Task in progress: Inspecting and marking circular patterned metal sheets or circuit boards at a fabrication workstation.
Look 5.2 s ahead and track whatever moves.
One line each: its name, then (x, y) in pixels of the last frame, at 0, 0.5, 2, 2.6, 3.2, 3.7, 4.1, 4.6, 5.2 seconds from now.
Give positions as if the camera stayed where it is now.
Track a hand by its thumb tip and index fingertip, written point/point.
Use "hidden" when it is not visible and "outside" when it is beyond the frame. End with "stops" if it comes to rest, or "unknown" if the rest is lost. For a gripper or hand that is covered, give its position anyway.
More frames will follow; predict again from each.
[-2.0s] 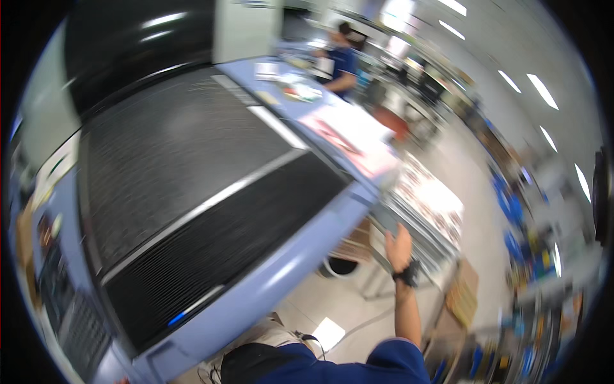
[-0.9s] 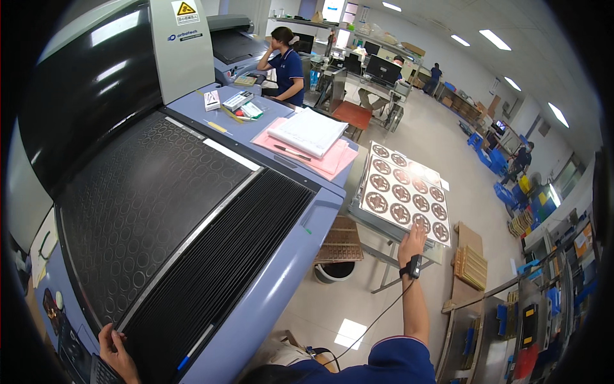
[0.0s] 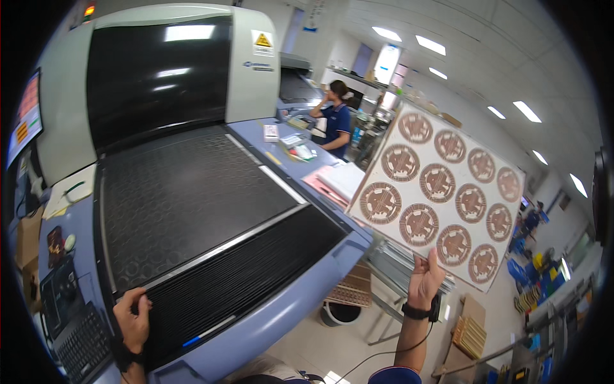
white panel with copper circles: (441, 190) (242, 182) (172, 246) (171, 216) (161, 232) (158, 234) (155, 233) (154, 237) (135, 242)
left hand: (141, 297)/(142, 291) (123, 292)/(134, 279) (135, 297)/(136, 279) (158, 301)/(145, 280) (160, 310)/(137, 293) (156, 310)/(132, 295) (155, 308)/(133, 293) (162, 303)/(140, 290) (188, 309)/(167, 284)
right hand: (431, 251)/(436, 241) (283, 264)/(285, 241) (217, 232)/(212, 213) (205, 232)/(189, 227) (199, 286)/(187, 262) (198, 292)/(186, 265) (195, 288)/(185, 263) (198, 279)/(188, 259) (101, 266)/(96, 250)

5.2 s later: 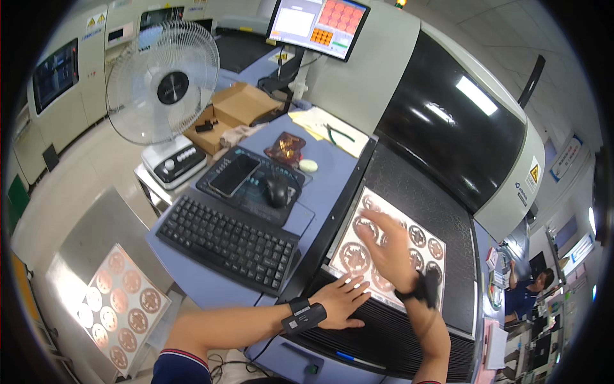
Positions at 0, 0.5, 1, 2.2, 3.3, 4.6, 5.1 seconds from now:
left hand: (361, 323)/(365, 290) (356, 331)/(364, 298) (357, 331)/(361, 300) (359, 333)/(363, 302) (357, 331)/(362, 300) (348, 319)/(363, 292) (371, 318)/(373, 286)
right hand: (355, 231)/(360, 215) (260, 191)/(271, 171) (263, 196)/(266, 181) (263, 201)/(264, 186) (265, 199)/(265, 183) (299, 171)/(308, 158) (419, 283)/(434, 259)

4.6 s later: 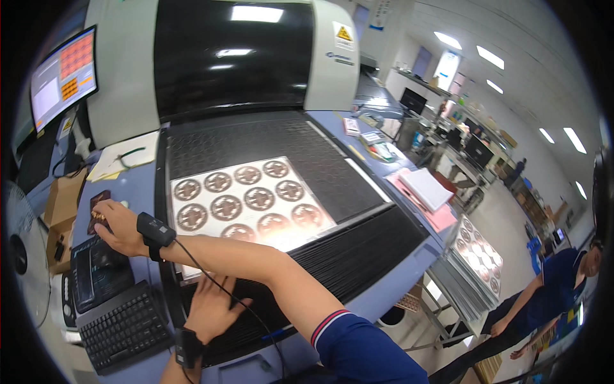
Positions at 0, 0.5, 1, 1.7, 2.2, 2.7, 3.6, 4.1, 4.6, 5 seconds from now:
white marker pen with blue cap: (273, 334) (273, 334) (273, 334) (273, 334) (273, 334) (273, 334) (273, 334) (273, 334) (273, 334) (281, 308)
left hand: (249, 302)/(235, 270) (242, 299)/(223, 267) (355, 308)/(296, 242) (353, 298)/(322, 256) (359, 301)/(329, 259) (349, 303)/(333, 265) (166, 263)/(161, 222) (170, 260)/(172, 217) (182, 262)/(196, 233) (269, 308)/(264, 300)
right hand: (101, 233)/(99, 214) (219, 251)/(211, 215) (254, 263)/(272, 223) (245, 247)/(224, 239) (309, 199)/(292, 180) (303, 223)/(285, 204) (198, 357)/(165, 317) (194, 365)/(167, 334) (214, 362)/(188, 325) (302, 305)/(297, 295)

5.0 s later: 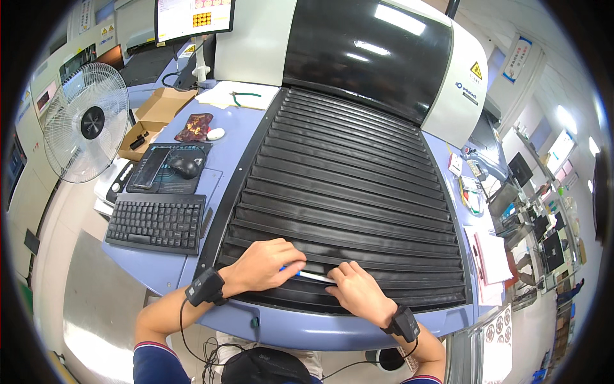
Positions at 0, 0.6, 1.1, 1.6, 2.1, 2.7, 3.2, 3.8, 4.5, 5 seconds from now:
white marker pen with blue cap: (312, 276) (318, 262) (393, 196) (348, 236) (339, 247) hidden hidden (340, 251) (336, 243) (350, 235)
left hand: (302, 267)/(303, 259) (296, 266)/(297, 274) (293, 239)/(296, 252) (310, 256)/(315, 253) (312, 265)/(316, 261) (323, 275)/(319, 270) (322, 267)/(316, 263) (320, 265)/(313, 265) (317, 257)/(315, 253) (322, 283)/(314, 273)
right hand: (331, 287)/(333, 275) (337, 263)/(335, 251) (375, 215)/(376, 214) (339, 238)/(333, 235) (328, 252)/(325, 249) (344, 251)/(353, 230) (354, 232)/(356, 218) (345, 236)/(346, 225) (339, 234)/(350, 211) (339, 236)/(345, 216)

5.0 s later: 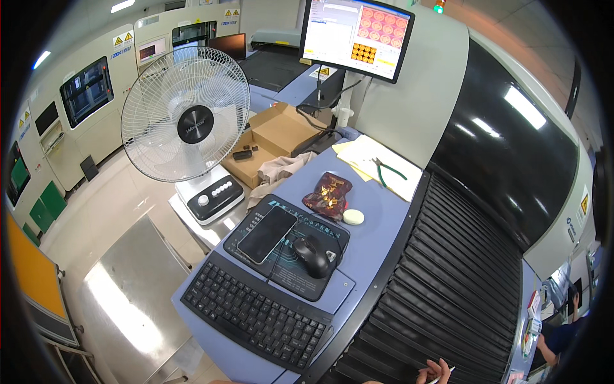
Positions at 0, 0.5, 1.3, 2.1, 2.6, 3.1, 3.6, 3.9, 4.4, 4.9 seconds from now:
white panel with copper circles: hidden (447, 317) (447, 317) (447, 317) (443, 321) (449, 317) (320, 380) (305, 378) (294, 373) (298, 376)
white marker pen with blue cap: (436, 379) (441, 379) outside hidden hidden (421, 379) outside outside outside outside
left hand: outside outside (386, 350)/(385, 325) (396, 378)/(397, 353) (392, 371)/(393, 359) (390, 362)/(374, 318) outside outside outside outside
right hand: (426, 371)/(441, 358) (428, 372)/(443, 359) (446, 369)/(462, 355) (390, 378)/(390, 365) (425, 383)/(423, 366) (438, 364)/(453, 353) outside outside outside outside

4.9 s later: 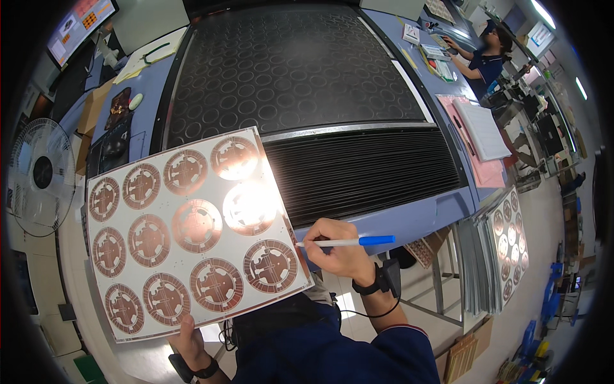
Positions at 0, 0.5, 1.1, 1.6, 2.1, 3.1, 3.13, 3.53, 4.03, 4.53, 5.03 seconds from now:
white panel with copper circles: (177, 234) (157, 249) (177, 317) hidden hidden (153, 346) stops
white panel with copper circles: (509, 245) (509, 245) (509, 245) (509, 245) (509, 245) (392, 113) (384, 113) (290, 91) (297, 129) (303, 100) (296, 72)
white marker pen with blue cap: (345, 242) (387, 204) (433, 212) (485, 256) (467, 287) (438, 266) (434, 265) (466, 214) (465, 188) (459, 115) (350, 110)
left hand: (186, 318)/(160, 298) (184, 335)/(165, 309) (206, 326)/(201, 324) (179, 292)/(187, 279) (178, 269)/(185, 259) (204, 157)/(259, 139) (193, 158)/(249, 138) (120, 186)/(145, 158) (119, 198)/(152, 182) (164, 114)/(194, 112) (256, 132)/(244, 111)
right hand: (309, 243)/(311, 242) (359, 199)/(361, 198) (424, 200)/(420, 191) (483, 250)/(496, 253) (472, 273)/(463, 270) (422, 228)/(434, 202) (419, 228)/(429, 200) (466, 197)/(456, 170) (464, 141)/(441, 134) (434, 79)/(419, 78) (348, 97)/(353, 88)

